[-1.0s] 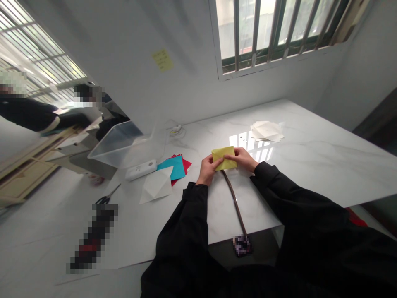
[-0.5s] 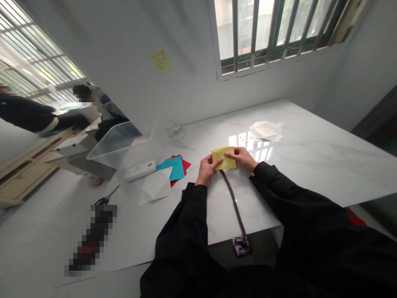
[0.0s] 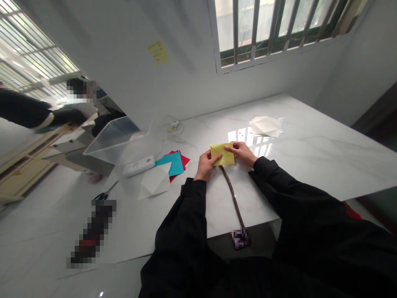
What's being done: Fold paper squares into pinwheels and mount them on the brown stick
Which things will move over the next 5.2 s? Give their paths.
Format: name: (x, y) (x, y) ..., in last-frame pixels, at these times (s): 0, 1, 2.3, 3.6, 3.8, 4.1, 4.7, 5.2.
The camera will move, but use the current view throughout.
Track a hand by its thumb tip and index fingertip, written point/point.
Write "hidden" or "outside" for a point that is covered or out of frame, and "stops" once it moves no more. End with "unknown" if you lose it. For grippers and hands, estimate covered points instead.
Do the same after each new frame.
yellow folded paper pinwheel: (223, 154) (228, 162) (226, 161) (222, 157) (222, 158) (221, 155) (218, 154) (216, 153)
small metal thumbtack: hidden hidden hidden hidden hidden hidden (242, 135) (231, 139)
left hand: (224, 155)/(220, 150) (228, 163)/(225, 154) (228, 160)/(223, 154) (224, 157)/(218, 151) (224, 157)/(218, 151) (222, 155)/(217, 150) (219, 154)/(216, 149) (218, 153)/(215, 149)
right hand: (224, 147)/(225, 151) (223, 149)/(224, 151) (221, 155)/(231, 159) (225, 145)/(232, 153) (225, 145)/(231, 153) (241, 138)/(242, 138) (243, 134)/(243, 135) (231, 139)/(232, 139)

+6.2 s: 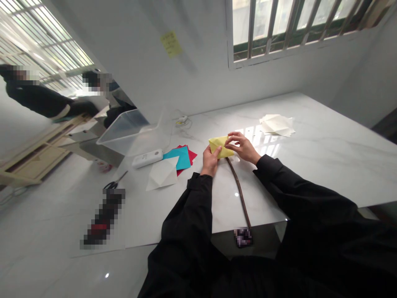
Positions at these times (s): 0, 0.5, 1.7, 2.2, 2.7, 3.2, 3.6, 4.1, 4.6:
right hand: (224, 146)/(225, 145) (224, 147)/(225, 146) (224, 146)/(225, 147) (224, 146)/(225, 147) (224, 146)/(225, 147) (225, 147)/(225, 147) (225, 147)/(226, 147) (224, 145)/(227, 145) (224, 147)/(227, 132)

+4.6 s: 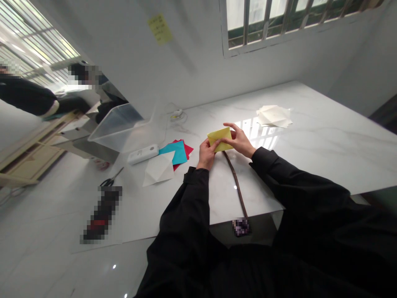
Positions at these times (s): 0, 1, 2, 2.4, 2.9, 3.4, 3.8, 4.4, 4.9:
yellow folded paper pinwheel: (220, 139) (220, 140) (221, 141) (221, 141) (221, 141) (221, 141) (220, 140) (231, 136) (238, 148)
left hand: (221, 139)/(219, 136) (222, 140)/(219, 138) (222, 140)/(218, 139) (222, 140)/(219, 139) (222, 140)/(219, 139) (222, 140)/(219, 138) (221, 139)/(217, 136) (213, 137)/(211, 138) (226, 153)/(224, 142)
right hand: (220, 140)/(223, 125) (221, 140)/(223, 136) (221, 140)/(223, 137) (220, 140)/(224, 137) (221, 140)/(224, 137) (221, 141)/(224, 137) (220, 137)/(222, 136) (230, 137)/(229, 134) (239, 149)/(237, 146)

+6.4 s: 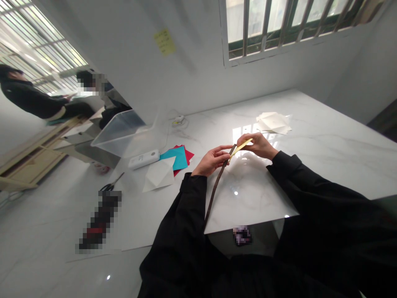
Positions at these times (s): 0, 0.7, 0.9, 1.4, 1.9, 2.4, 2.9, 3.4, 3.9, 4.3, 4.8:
yellow folded paper pinwheel: (241, 147) (236, 146) (237, 145) (239, 140) (223, 130) (224, 130) (229, 133) (231, 135) (233, 136) (232, 134) (236, 138)
brown stick: (215, 186) (219, 189) (219, 187) (215, 182) (218, 169) (218, 170) (217, 172) (215, 173) stops
small metal thumbtack: hidden hidden hidden hidden (224, 129) (225, 131) (229, 133) (231, 135) (233, 136) (232, 134) (236, 138)
left hand: (231, 156)/(234, 147) (232, 160)/(234, 148) (233, 158)/(233, 147) (228, 159)/(227, 155) (221, 151)/(218, 148) (222, 152)/(219, 149) (224, 154)/(221, 151) (225, 155)/(222, 151) (224, 156)/(222, 152) (224, 154)/(221, 151) (226, 157)/(223, 153)
right hand: (238, 149)/(238, 147) (237, 147)/(234, 139) (237, 146)/(234, 138) (239, 140)/(240, 133) (237, 145)/(235, 141) (237, 144)/(240, 152) (242, 144)/(243, 128) (248, 143)/(243, 131) (248, 143)/(242, 137) (247, 143)/(243, 144) (250, 142)/(245, 132)

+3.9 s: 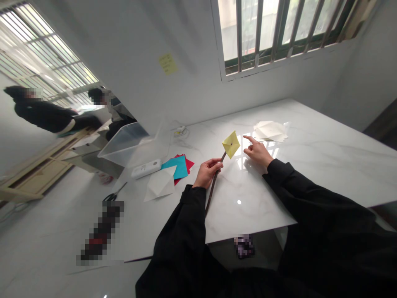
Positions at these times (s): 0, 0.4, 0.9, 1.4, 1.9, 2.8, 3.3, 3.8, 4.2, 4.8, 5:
yellow folded paper pinwheel: (231, 145) (230, 143) (234, 146) (210, 133) (203, 139) (202, 152) (205, 152) (216, 149) (217, 150) (220, 148) (221, 148)
brown stick: (213, 183) (213, 182) (214, 184) (213, 174) (225, 172) (230, 181) (232, 185) (233, 189) (228, 194) (223, 189) (223, 194)
small metal thumbtack: (231, 145) (230, 143) (234, 146) (210, 133) (203, 139) (202, 151) (205, 152) (215, 150) (217, 151) (221, 148) (222, 148)
left hand: (224, 164)/(222, 160) (223, 162)/(220, 160) (225, 166)/(223, 162) (213, 157)/(211, 154) (217, 157)/(213, 156) (201, 151)/(200, 149) (202, 149)/(204, 148) (213, 147)/(214, 145) (215, 147)/(216, 149) stops
right hand: (247, 151)/(241, 145) (246, 151)/(242, 152) (249, 150)/(243, 141) (245, 154)/(241, 155) (223, 173)/(226, 178) (228, 183)/(231, 187) (225, 156)/(223, 161) (221, 150)/(221, 151) (220, 152)/(221, 152) (223, 149)/(225, 150) (225, 148)/(227, 149)

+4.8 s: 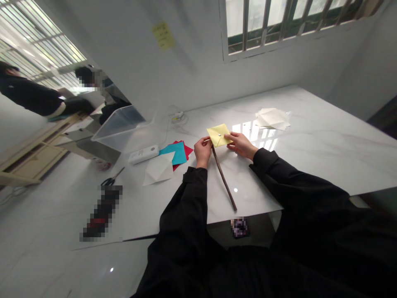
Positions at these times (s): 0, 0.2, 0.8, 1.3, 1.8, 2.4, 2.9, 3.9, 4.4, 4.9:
small metal thumbtack: (220, 135) (220, 135) (220, 137) (219, 140) (220, 139) (220, 140) (226, 137) (237, 132) hidden hidden
left hand: (215, 138)/(212, 138) (214, 137)/(212, 135) (220, 138)/(218, 136) (220, 139)/(216, 137) (220, 138)/(217, 136) (219, 140)/(217, 137) (221, 140)/(217, 137) (212, 136)/(211, 137) (204, 134)/(207, 134) (210, 133)/(211, 133)
right hand: (222, 135)/(224, 137) (224, 134)/(225, 136) (223, 135)/(225, 139) (223, 138)/(225, 130) (222, 138)/(221, 139) (221, 140)/(221, 140) (218, 142)/(220, 142) (237, 133)/(235, 132) (241, 130)/(238, 129) (228, 140)/(225, 129)

